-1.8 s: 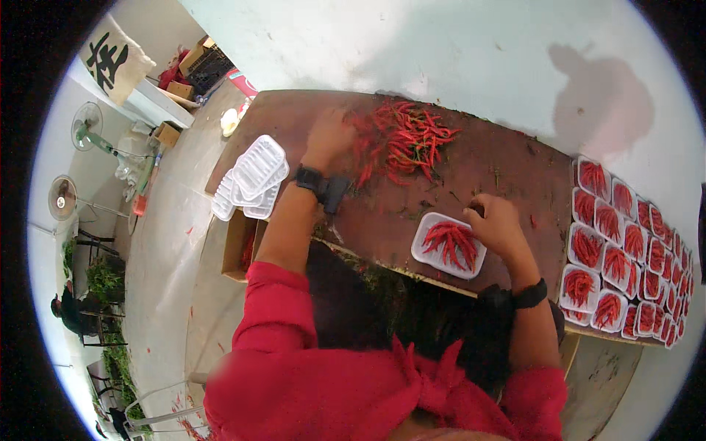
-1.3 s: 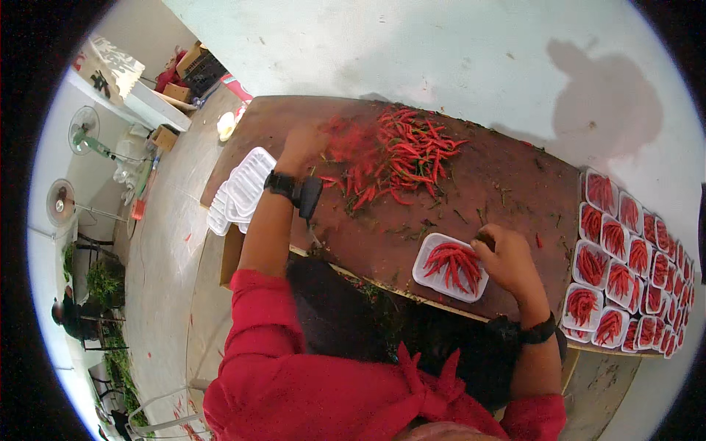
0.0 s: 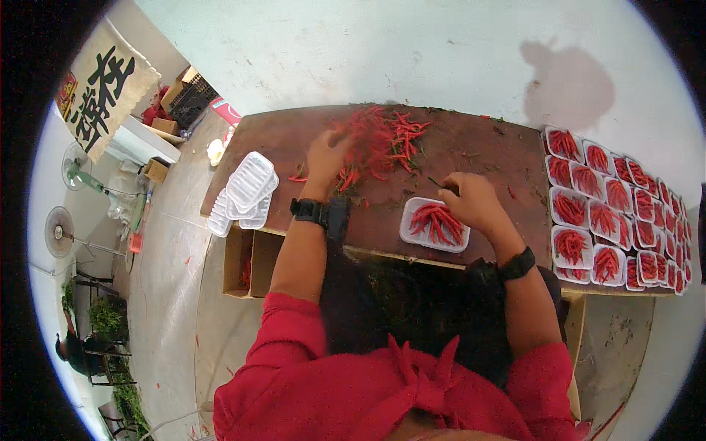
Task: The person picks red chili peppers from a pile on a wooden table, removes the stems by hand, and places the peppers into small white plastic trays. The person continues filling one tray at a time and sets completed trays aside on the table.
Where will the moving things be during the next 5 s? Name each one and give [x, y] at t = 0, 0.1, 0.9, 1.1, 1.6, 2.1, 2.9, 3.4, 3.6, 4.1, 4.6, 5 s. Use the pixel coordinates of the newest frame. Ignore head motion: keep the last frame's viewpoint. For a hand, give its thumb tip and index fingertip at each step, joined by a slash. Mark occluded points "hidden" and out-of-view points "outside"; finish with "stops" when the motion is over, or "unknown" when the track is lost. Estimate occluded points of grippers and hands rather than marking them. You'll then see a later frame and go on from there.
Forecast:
small dark cutting tool: [443, 185] [445, 187] [452, 175] [456, 177] hidden hidden hidden [432, 205] [429, 200] [423, 194] hidden hidden
small red chili pepper: [340, 137] [339, 138] [443, 174] [447, 175] [479, 190] hidden hidden hidden hidden hidden hidden hidden
curved red chili pepper: [299, 179] [299, 179] [299, 179] [299, 179] [299, 179] [315, 186] [340, 198] [344, 202] [347, 201] hidden hidden hidden
red chili pepper: hidden hidden hidden hidden hidden hidden hidden hidden hidden hidden [363, 148] [391, 173]
left hand: [350, 139]/[343, 133] [347, 139]/[340, 135] [435, 178]/[432, 178] [440, 179]/[439, 180] [390, 162]/[390, 157] [315, 164]/[311, 157] [346, 177]/[347, 168] [344, 200]/[339, 191] [350, 184]/[346, 180] [399, 178]/[400, 182] [367, 150]/[366, 136] [385, 171]/[386, 167]
right hand: [442, 193]/[448, 188] [445, 194]/[450, 188] [442, 179]/[445, 171] [448, 178]/[452, 171] [482, 186]/[478, 195] [566, 291]/[564, 291] [517, 232]/[520, 224] [430, 216]/[436, 212] [424, 212]/[429, 206] [415, 199]/[418, 191] [400, 180]/[404, 174] [401, 183]/[405, 177]

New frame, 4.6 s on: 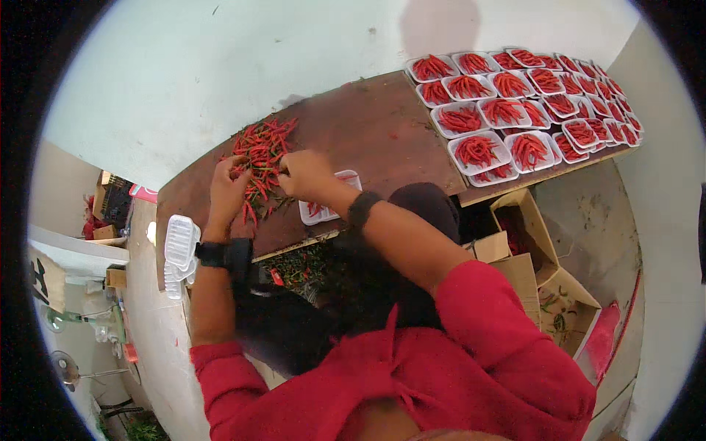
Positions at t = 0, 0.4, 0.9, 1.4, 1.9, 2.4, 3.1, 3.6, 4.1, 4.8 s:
small dark cutting tool: hidden hidden hidden hidden [304, 151] [314, 154] [338, 167] [335, 168] [334, 169] [341, 147]
red chili pepper: [242, 168] [271, 176] [276, 163] [277, 167] [274, 156] [308, 158] [333, 186] [333, 188] [333, 188] [336, 193]
left hand: [245, 168]/[240, 157] [264, 177]/[265, 173] [270, 166]/[271, 165] [272, 171]/[268, 168] [273, 165]/[269, 148] [303, 167]/[305, 158] [318, 187]/[321, 183] [322, 189]/[323, 184] [322, 186]/[328, 177] [271, 176]/[265, 170]
right hand: [281, 178]/[285, 171] [283, 179]/[287, 173] [289, 171]/[288, 165] [288, 175]/[289, 170] [300, 161]/[303, 156] [313, 167]/[310, 162] [343, 176]/[343, 172] [334, 181]/[339, 173] [337, 179]/[340, 175] [339, 157]/[345, 149]

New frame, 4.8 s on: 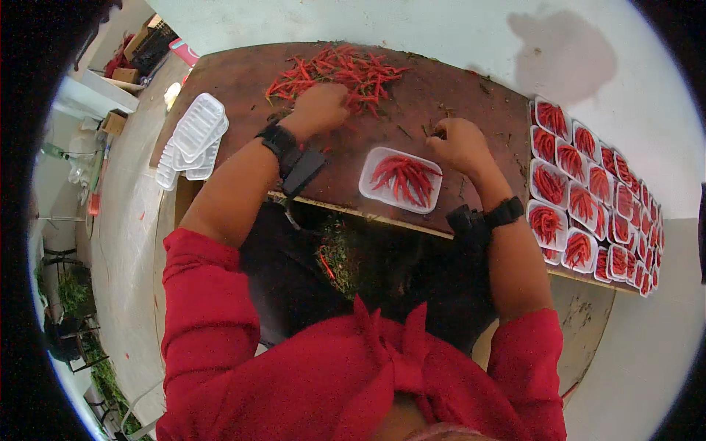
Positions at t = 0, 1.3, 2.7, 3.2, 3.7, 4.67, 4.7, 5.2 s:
small dark cutting tool: [438, 132] [400, 126] [430, 140] [415, 151] [420, 139] [432, 147] stops
slender red chili pepper: [351, 101] [389, 127] [412, 143] [410, 171] [408, 174] hidden hidden hidden
red chili pepper: hidden hidden hidden hidden [362, 101] [417, 149] [417, 149] [407, 166]
left hand: [344, 111]/[340, 100] [374, 133]/[371, 128] [396, 131]/[398, 125] [332, 105]/[324, 100] [356, 107]/[352, 95] [408, 146]/[412, 143] [408, 146]/[411, 143] [399, 155]/[398, 150]
right hand: [432, 142]/[438, 136] [402, 134]/[400, 127] [427, 147]/[427, 146] [418, 160]/[417, 155] [421, 148]/[424, 144] [428, 158]/[430, 150] [428, 159]/[430, 151] [429, 163]/[431, 158]

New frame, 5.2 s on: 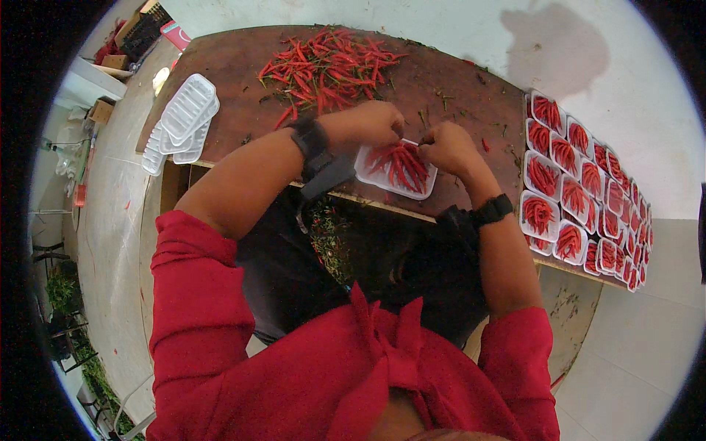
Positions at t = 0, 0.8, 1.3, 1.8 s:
left hand: [395, 140]/[393, 136] [402, 148]/[398, 139] [401, 149]/[402, 138] [373, 129]/[374, 115]

